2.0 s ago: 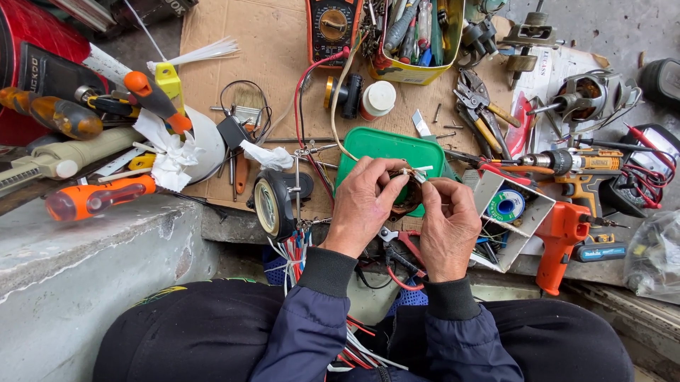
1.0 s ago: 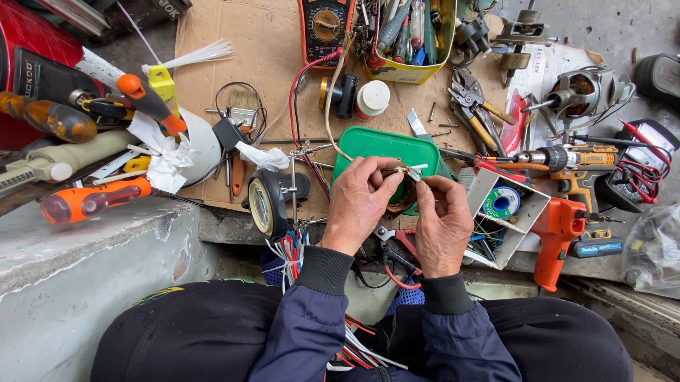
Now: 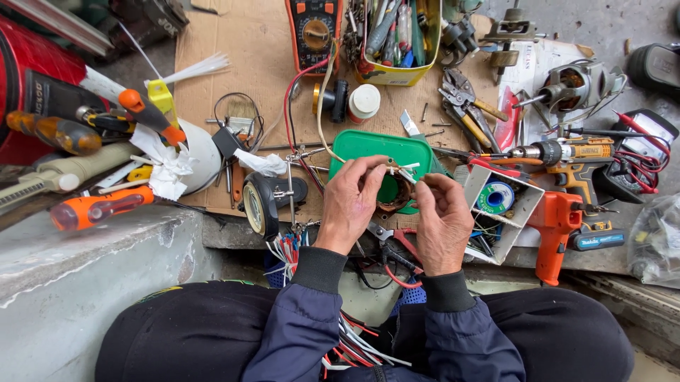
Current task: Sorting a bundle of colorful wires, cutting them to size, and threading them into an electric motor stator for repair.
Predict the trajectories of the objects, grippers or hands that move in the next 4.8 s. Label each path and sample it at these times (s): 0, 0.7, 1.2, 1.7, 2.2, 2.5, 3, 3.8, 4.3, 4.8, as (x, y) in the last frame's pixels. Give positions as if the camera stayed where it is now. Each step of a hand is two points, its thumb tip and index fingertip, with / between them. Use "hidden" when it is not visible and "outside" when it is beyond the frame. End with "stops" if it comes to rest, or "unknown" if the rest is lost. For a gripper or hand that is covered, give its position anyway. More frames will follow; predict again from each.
bundle of white zip ties: (192, 70) (192, 70) (192, 70) (182, 63) (176, 58) (173, 56) outside (481, 180) (512, 177) (532, 163)
left hand: (381, 167)/(385, 159) (357, 229)/(357, 218) (292, 224)/(263, 199) (178, 90)/(153, 65) (222, 31)/(211, 23) (222, 36)/(206, 32) outside (483, 200)/(469, 177) (510, 198)/(503, 179) (523, 181)/(508, 180)
right hand: (419, 185)/(425, 178) (428, 209)/(430, 192) (407, 240)/(433, 207) (379, 244)/(403, 199) (402, 218)/(416, 190) (397, 215)/(402, 194) (421, 209)/(415, 191) (513, 259)/(538, 227) (559, 246)/(554, 215) (547, 223)/(544, 200)

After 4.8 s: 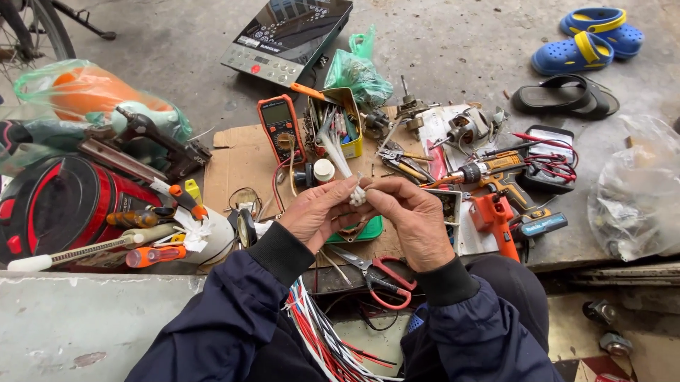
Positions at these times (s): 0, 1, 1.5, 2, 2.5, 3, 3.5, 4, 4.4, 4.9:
copper-wound motor stator with leads: (351, 224) (351, 224) (351, 224) (351, 224) (351, 224) (351, 224) (351, 224) (351, 224) (348, 220) (328, 211)
bundle of white zip ties: (342, 168) (203, 136) (230, 167) stops
single white zip tie: hidden (370, 189) (363, 208) (335, 210) (331, 212) (333, 214) (366, 201) (402, 186) (401, 189) (416, 193)
left hand: (355, 179)/(364, 186) (225, 148)/(228, 153) (356, 211)/(354, 206) (361, 202)/(360, 199) (357, 203)/(355, 201) (330, 220)/(326, 214) (352, 208)/(351, 205) (343, 239)/(326, 241) (346, 225)/(333, 236) (317, 210)/(313, 201)
right hand: (369, 194)/(368, 185) (394, 186)/(391, 187) (395, 180)/(388, 187) (391, 186)/(380, 195) (376, 196)/(371, 198) (377, 197)/(368, 195) (374, 202)/(367, 199) (423, 180)/(417, 186) (423, 182)/(417, 187) (446, 186)/(440, 190)

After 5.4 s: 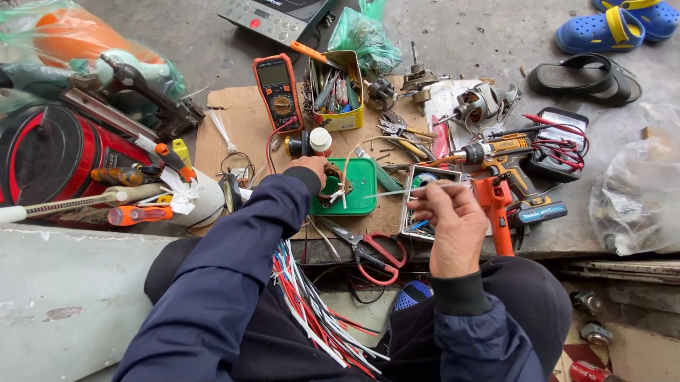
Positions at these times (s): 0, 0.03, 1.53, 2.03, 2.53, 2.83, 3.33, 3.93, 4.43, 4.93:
single white zip tie: (402, 192) (401, 194) (349, 211) (348, 211) (348, 206) stops
left hand: (323, 174)/(324, 168) (324, 173)/(325, 168) (345, 197)/(340, 192) (343, 200)/(345, 191) (346, 202)/(346, 194) (341, 202)/(341, 194) (342, 200)/(342, 193) (339, 202)/(339, 195) stops
right hand: (432, 186)/(433, 188) (428, 189)/(429, 191) (355, 201)/(355, 203) (353, 203)/(353, 206) (350, 204)/(350, 208) (348, 202)/(349, 205) (354, 190)/(350, 203) (351, 195)/(348, 206) stops

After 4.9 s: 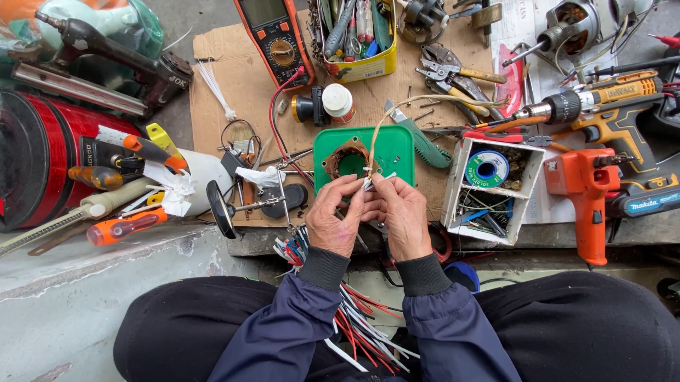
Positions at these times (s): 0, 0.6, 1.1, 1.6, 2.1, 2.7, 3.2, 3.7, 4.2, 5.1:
single white zip tie: (374, 188) (366, 191) (361, 196) stops

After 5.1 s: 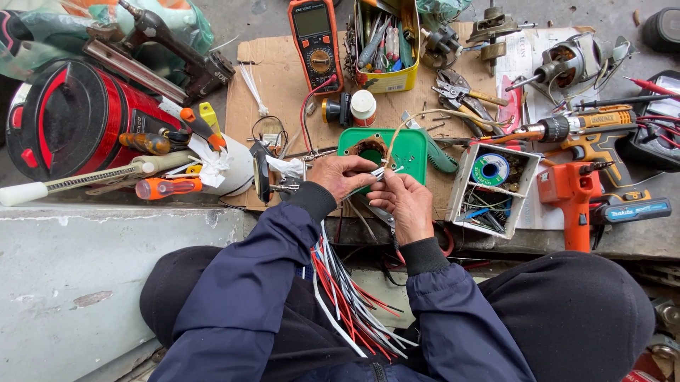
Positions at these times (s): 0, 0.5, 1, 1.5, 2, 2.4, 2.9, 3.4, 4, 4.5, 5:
single white zip tie: (371, 184) (373, 182) (375, 182) (377, 185) (372, 191) (377, 192) (378, 190) (374, 191) (379, 198) (378, 182) (380, 179)
left hand: (372, 181)/(374, 165) (367, 183)/(372, 165) (367, 185)/(374, 165) (362, 180)/(376, 163) (366, 188)/(374, 165) (371, 185)/(372, 164) (369, 179)/(372, 160) (371, 181)/(372, 162) (378, 162)/(377, 158) stops
right hand: (390, 172)/(386, 179) (389, 177)/(383, 179) (388, 175)/(385, 179) (390, 171)/(386, 179) (393, 178)/(390, 182) (396, 178)/(392, 182) (395, 176)/(391, 182) (389, 179)/(384, 185) (400, 179)/(394, 173) (377, 174)/(375, 171) (376, 173)/(380, 171)

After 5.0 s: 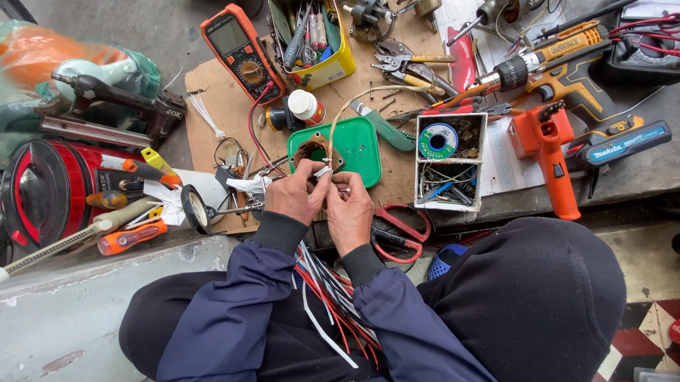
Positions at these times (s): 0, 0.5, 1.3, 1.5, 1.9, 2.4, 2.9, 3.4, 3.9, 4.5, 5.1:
single white zip tie: (335, 188) (333, 192) (334, 196) (333, 196) (326, 206) (322, 214) (325, 212) (325, 221) (325, 231) (319, 228) (360, 192)
left hand: (326, 174)/(319, 169) (320, 169)/(319, 167) (320, 169)/(320, 167) (319, 170)/(320, 168) (319, 171)/(322, 172) (321, 175)/(322, 167) (324, 182)/(327, 174) (303, 218)/(306, 204) (322, 225)/(330, 213) (311, 224)/(317, 211) (320, 191)/(301, 176)
right hand: (329, 183)/(333, 180) (329, 183)/(327, 178) (330, 181)/(329, 177) (331, 181)/(329, 178) (330, 179)/(331, 179) (332, 180)/(330, 181) (331, 182)/(332, 184) (360, 187)/(349, 194) (387, 219)/(368, 221) (356, 240)/(359, 239) (374, 223)/(372, 220)

